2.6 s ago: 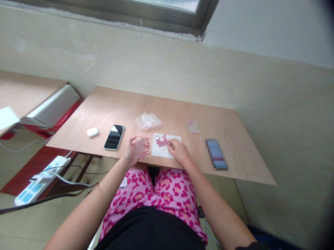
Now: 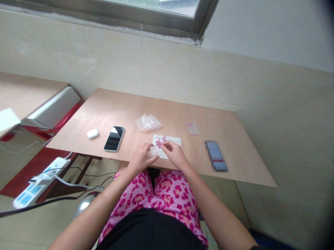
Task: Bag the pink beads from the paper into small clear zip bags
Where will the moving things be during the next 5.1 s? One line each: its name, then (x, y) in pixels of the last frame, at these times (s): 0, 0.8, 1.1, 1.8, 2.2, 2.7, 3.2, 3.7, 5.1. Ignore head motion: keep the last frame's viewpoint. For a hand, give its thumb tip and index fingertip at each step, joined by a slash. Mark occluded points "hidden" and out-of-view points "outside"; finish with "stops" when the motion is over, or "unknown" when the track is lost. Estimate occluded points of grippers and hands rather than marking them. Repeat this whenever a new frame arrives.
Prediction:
small clear zip bag: (152, 151) (155, 151) (156, 151) (155, 155) (155, 158) (155, 159) (157, 154) (157, 151) (159, 158)
left hand: (157, 157)/(156, 148) (159, 156)/(155, 146) (152, 144)/(151, 147) (157, 151)/(156, 152) (156, 153)/(155, 155) (156, 153)/(157, 154) (156, 150)/(155, 152) (152, 147)/(152, 148) (159, 157)/(158, 153)
right hand: (162, 146)/(161, 147) (160, 151)/(160, 153) (160, 148)/(162, 147) (159, 151)/(159, 153) (158, 153)/(158, 155) (159, 152)/(158, 154) (161, 150)/(161, 153) (163, 147)/(163, 150) (160, 149)/(164, 154)

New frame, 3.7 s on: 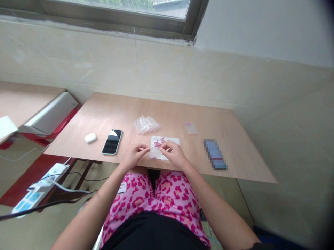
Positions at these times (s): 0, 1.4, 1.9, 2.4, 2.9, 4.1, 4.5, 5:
small clear zip bag: (155, 153) (156, 160) (159, 158) (193, 124) (192, 128) stops
small clear zip bag: hidden hidden hidden hidden hidden (131, 125) (157, 161) (155, 164)
left hand: (150, 149)/(150, 150) (156, 159)/(156, 154) (154, 154)/(153, 147) (154, 154)/(154, 152) (154, 154)/(154, 153) (128, 131)/(130, 132) (154, 161)/(152, 165) (160, 167)/(160, 161)
right hand: (161, 148)/(161, 152) (158, 151)/(162, 155) (157, 156)/(161, 156) (194, 121)/(195, 121) (193, 132)/(198, 127) (189, 150)/(187, 148) (161, 166)/(159, 158) (159, 161)/(158, 161)

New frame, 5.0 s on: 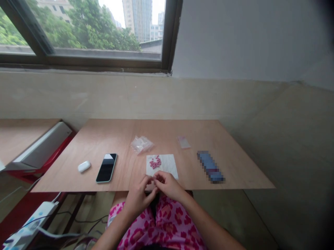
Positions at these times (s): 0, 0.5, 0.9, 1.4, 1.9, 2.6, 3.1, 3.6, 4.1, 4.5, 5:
small clear zip bag: (151, 186) (152, 188) (150, 190) (150, 193) (149, 191) (148, 184) (147, 180) (144, 179) (145, 176) stops
left hand: (155, 189)/(156, 182) (158, 198)/(155, 176) (157, 196)/(155, 180) (157, 198)/(159, 180) (158, 199)/(157, 180) (153, 190)/(151, 176) (149, 185)/(148, 174) (146, 183)/(145, 173) (148, 182)/(146, 171) stops
right hand: (154, 182)/(153, 182) (154, 186)/(157, 179) (153, 188)/(155, 188) (153, 190)/(154, 197) (153, 194)/(152, 195) (151, 188)/(152, 190) (155, 176)/(156, 179) (161, 170)/(159, 169) (159, 167)/(159, 169) (160, 168)/(158, 167) (160, 171)/(158, 169)

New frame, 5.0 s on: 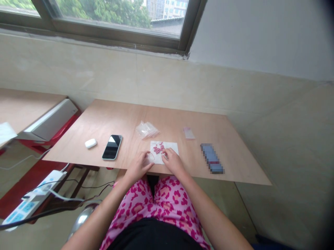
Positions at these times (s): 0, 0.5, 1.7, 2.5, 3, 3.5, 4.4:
left hand: (152, 163)/(151, 153) (155, 167)/(154, 155) (148, 151)/(150, 147) (150, 158)/(149, 149) (153, 161)/(152, 153) stops

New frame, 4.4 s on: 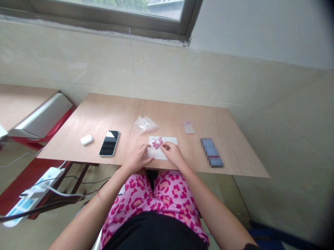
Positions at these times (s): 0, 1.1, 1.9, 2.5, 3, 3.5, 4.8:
right hand: (161, 147)/(159, 148) (163, 148)/(162, 149) (157, 149)/(156, 149) (158, 148)/(156, 147) (158, 148)/(156, 149) (159, 151)/(157, 150) (152, 153)/(152, 154)

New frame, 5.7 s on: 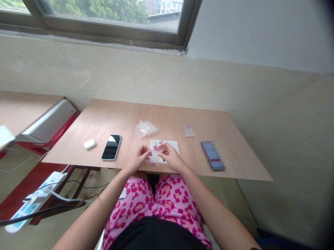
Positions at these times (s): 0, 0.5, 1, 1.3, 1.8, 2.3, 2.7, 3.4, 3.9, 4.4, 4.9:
small clear zip bag: (154, 156) (154, 163) (154, 162) (155, 157) (157, 158) (153, 163) (152, 166) (156, 150) (172, 143) (189, 130) (190, 130)
left hand: (151, 150)/(150, 152) (155, 157)/(154, 158) (155, 157)/(154, 158) (150, 152)/(151, 154) (154, 154)/(153, 156) (151, 151)/(151, 154) (153, 154)/(154, 155) (154, 153)/(150, 146) (154, 154)/(150, 145) (152, 155)/(153, 153) (143, 149)/(145, 148)
right hand: (158, 154)/(159, 148) (155, 158)/(157, 152) (155, 158)/(157, 152) (157, 156)/(163, 153) (157, 155)/(159, 153) (156, 155)/(158, 152) (154, 159)/(155, 158) (165, 149)/(167, 152) (179, 141)/(179, 141) (194, 131)/(193, 132) (192, 137)/(192, 139)

